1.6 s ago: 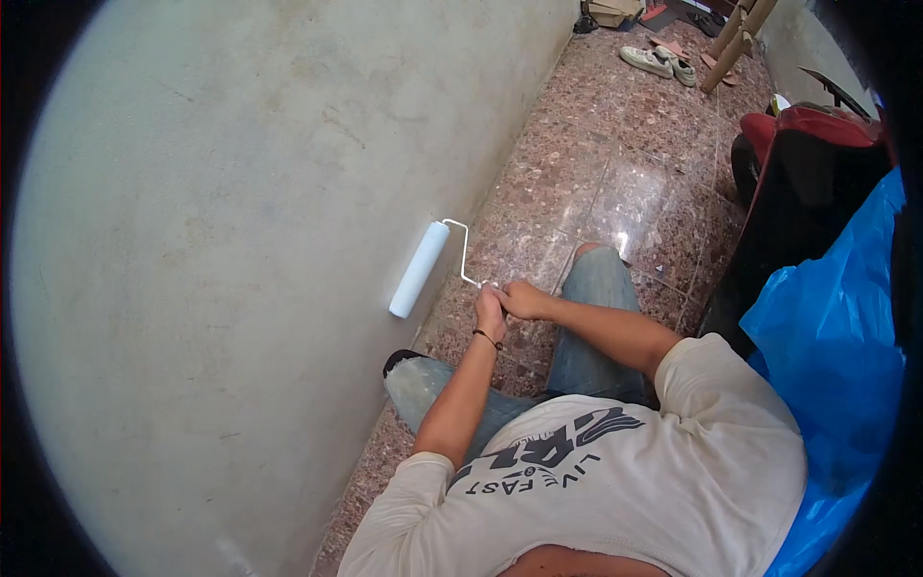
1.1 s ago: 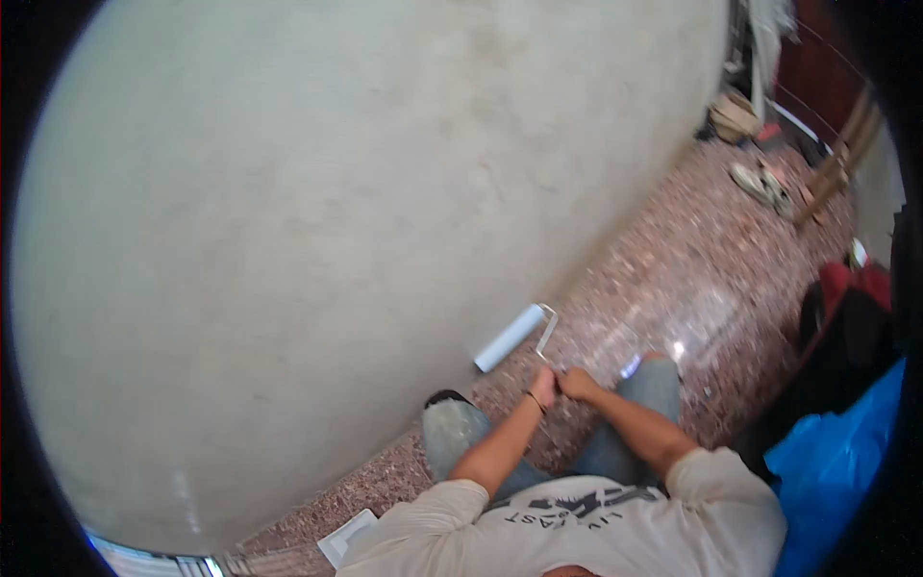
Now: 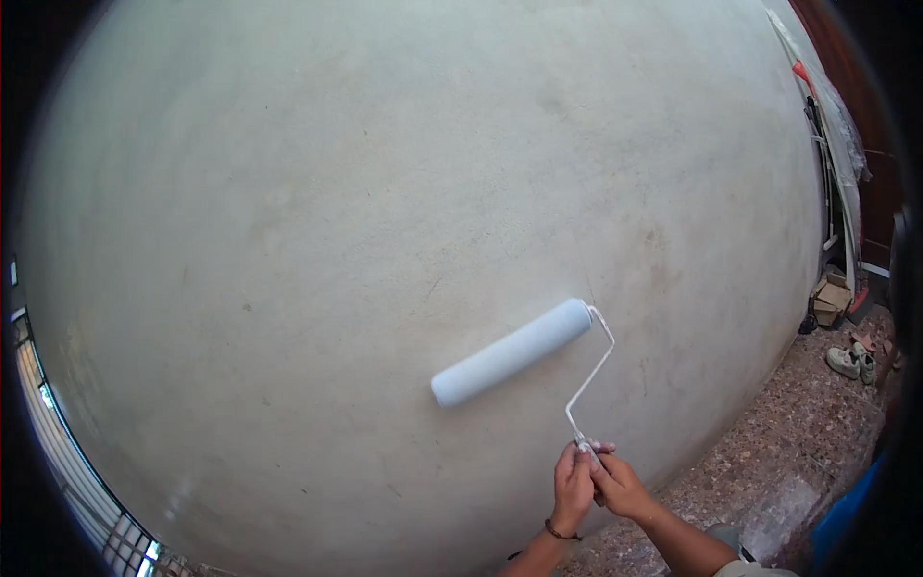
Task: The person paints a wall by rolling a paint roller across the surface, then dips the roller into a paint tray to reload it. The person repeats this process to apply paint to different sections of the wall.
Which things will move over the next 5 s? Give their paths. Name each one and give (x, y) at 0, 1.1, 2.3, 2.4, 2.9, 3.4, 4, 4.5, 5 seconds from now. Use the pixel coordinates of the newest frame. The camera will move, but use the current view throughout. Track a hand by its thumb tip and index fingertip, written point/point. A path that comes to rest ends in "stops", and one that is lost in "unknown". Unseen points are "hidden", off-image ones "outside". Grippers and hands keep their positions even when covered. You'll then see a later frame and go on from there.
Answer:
white paint roller: (512, 352) (389, 131) (498, 371) (469, 323) (476, 354) (549, 459) (601, 498) (626, 516) (632, 518)
left hand: (583, 448)/(597, 446) (472, 234)/(499, 246) (575, 440)/(586, 449) (546, 394)/(562, 407) (550, 423)/(565, 433) (607, 512)/(623, 525) (635, 545)/(642, 549) (646, 552)/(652, 555) (650, 551)/(656, 554)
right hand: (592, 466)/(586, 475) (511, 290)/(498, 290) (592, 486)/(594, 465) (570, 451)/(573, 428) (566, 469)/(572, 447) (623, 544)/(630, 539) (642, 557)/(648, 568) (651, 561)/(655, 561) (654, 559)/(656, 571)

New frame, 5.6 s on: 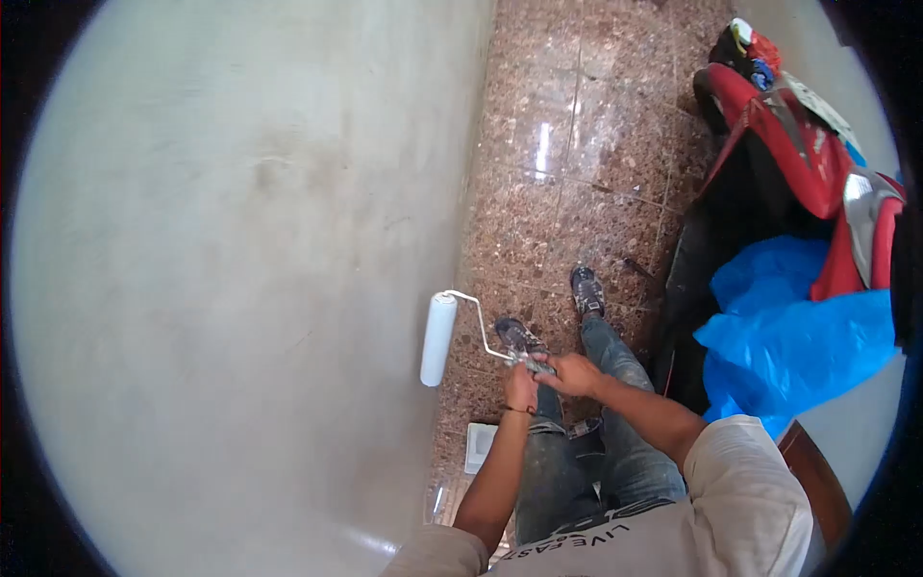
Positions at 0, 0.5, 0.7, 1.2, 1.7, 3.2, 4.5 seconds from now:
white paint roller: (438, 339) (458, 446) (467, 489) (481, 538) hidden (494, 502) (493, 492)
left hand: (524, 361)/(530, 356) (538, 435)/(549, 430) (534, 454)/(546, 448) (498, 504)/(504, 489) outside/(197, 575) (541, 501)/(558, 493) (537, 468)/(556, 463)
right hand: (541, 380)/(537, 359) (558, 482)/(576, 468) (556, 515)/(576, 506) (526, 569)/(529, 545) (279, 571)/(269, 540) (489, 501)/(487, 491) (490, 481)/(486, 471)

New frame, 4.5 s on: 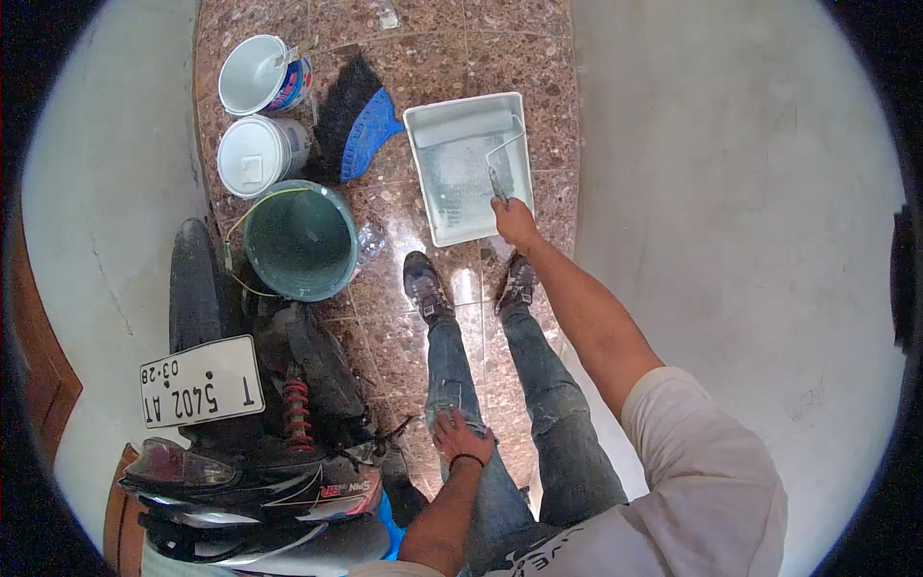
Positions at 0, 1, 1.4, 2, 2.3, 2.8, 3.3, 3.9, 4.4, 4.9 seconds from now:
white paint roller: (464, 128) (479, 200) (467, 136) (484, 225) (470, 168) (470, 190) (474, 204) (460, 143) (483, 233) (460, 143)
right hand: (493, 198)/(503, 212) (508, 274)/(516, 281) (495, 203)/(502, 218) (518, 298)/(525, 303) (504, 243)/(516, 254) (505, 253)/(514, 262) (509, 272)/(518, 288) (501, 208)/(511, 230) (517, 300)/(528, 311) (498, 206)/(507, 230)

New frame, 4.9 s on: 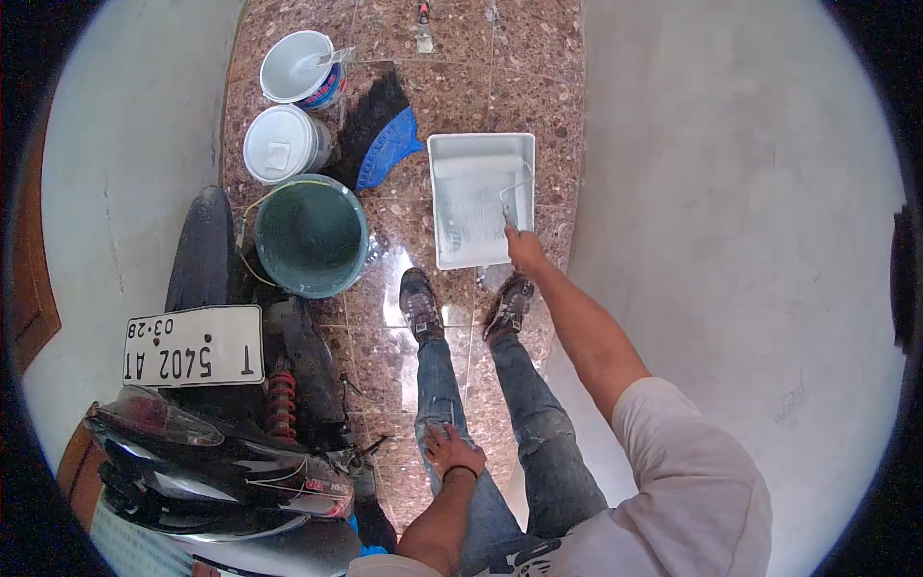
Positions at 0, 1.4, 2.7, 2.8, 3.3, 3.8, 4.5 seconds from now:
white paint roller: (479, 166) (495, 205) (577, 541) (566, 549) (521, 570) outside (538, 565)
left hand: (474, 447)/(445, 425) (462, 433)/(433, 408) (440, 486)/(434, 470) (486, 511)/(475, 498) (550, 509)/(540, 505) (558, 526)/(547, 527) (524, 571)/(519, 569)
right hand: (506, 227)/(511, 251) (515, 281)/(525, 279) (531, 565)/(516, 567) (521, 570)/(505, 571) outside outside outside

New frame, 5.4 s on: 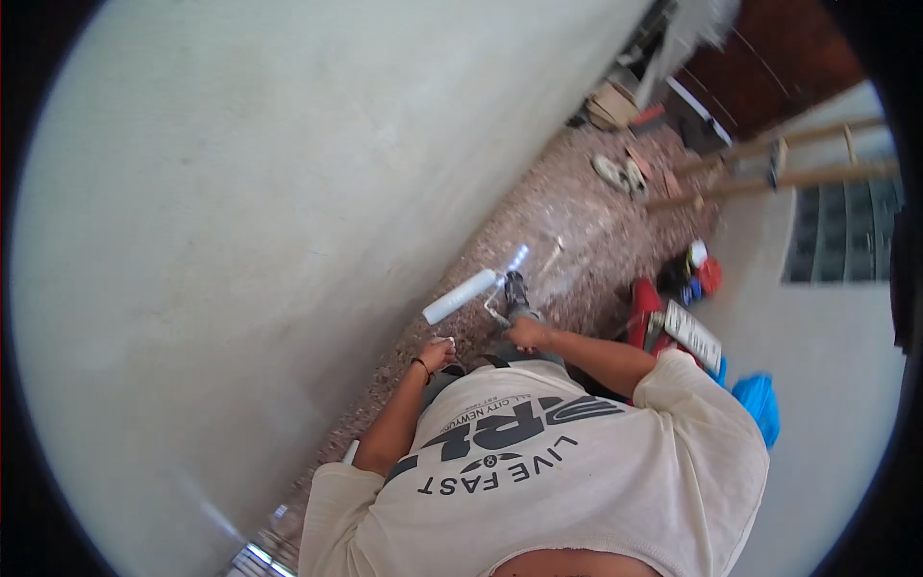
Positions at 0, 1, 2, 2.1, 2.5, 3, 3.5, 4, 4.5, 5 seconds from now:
white paint roller: (460, 296) (461, 301) (447, 286) (446, 287) (450, 290) (451, 280) (441, 288) (446, 278) (442, 274) (435, 264)
left hand: (452, 337)/(455, 342) (497, 295)/(514, 300) (503, 281)/(515, 282) (505, 284)/(515, 284) (506, 315)/(514, 320) (500, 314)/(506, 314) (494, 321)/(499, 318) (495, 313)/(501, 310) (486, 304)/(484, 300) (476, 299)/(475, 298)
right hand: (503, 336)/(514, 345) (515, 309)/(524, 314) (498, 289)/(501, 296) (505, 296)/(511, 304) (510, 324)/(516, 324) (510, 326)/(513, 314) (502, 328)/(504, 318) (499, 324)/(501, 314) (489, 309)/(488, 300) (482, 305)/(481, 296)

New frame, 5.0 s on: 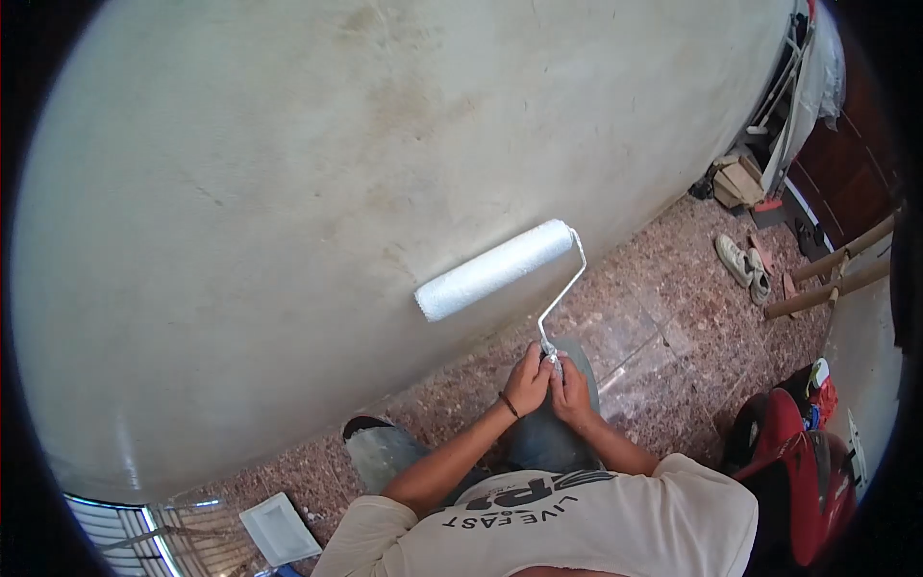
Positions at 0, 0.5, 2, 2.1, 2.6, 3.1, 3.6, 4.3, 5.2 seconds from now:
white paint roller: (495, 270) (480, 253) hidden hidden hidden outside (472, 205) (485, 306) (484, 335)
left hand: (546, 358)/(544, 356) (545, 347)/(541, 341) outside unknown
right hand: (553, 372)/(556, 356) (549, 360)/(553, 341) outside unknown

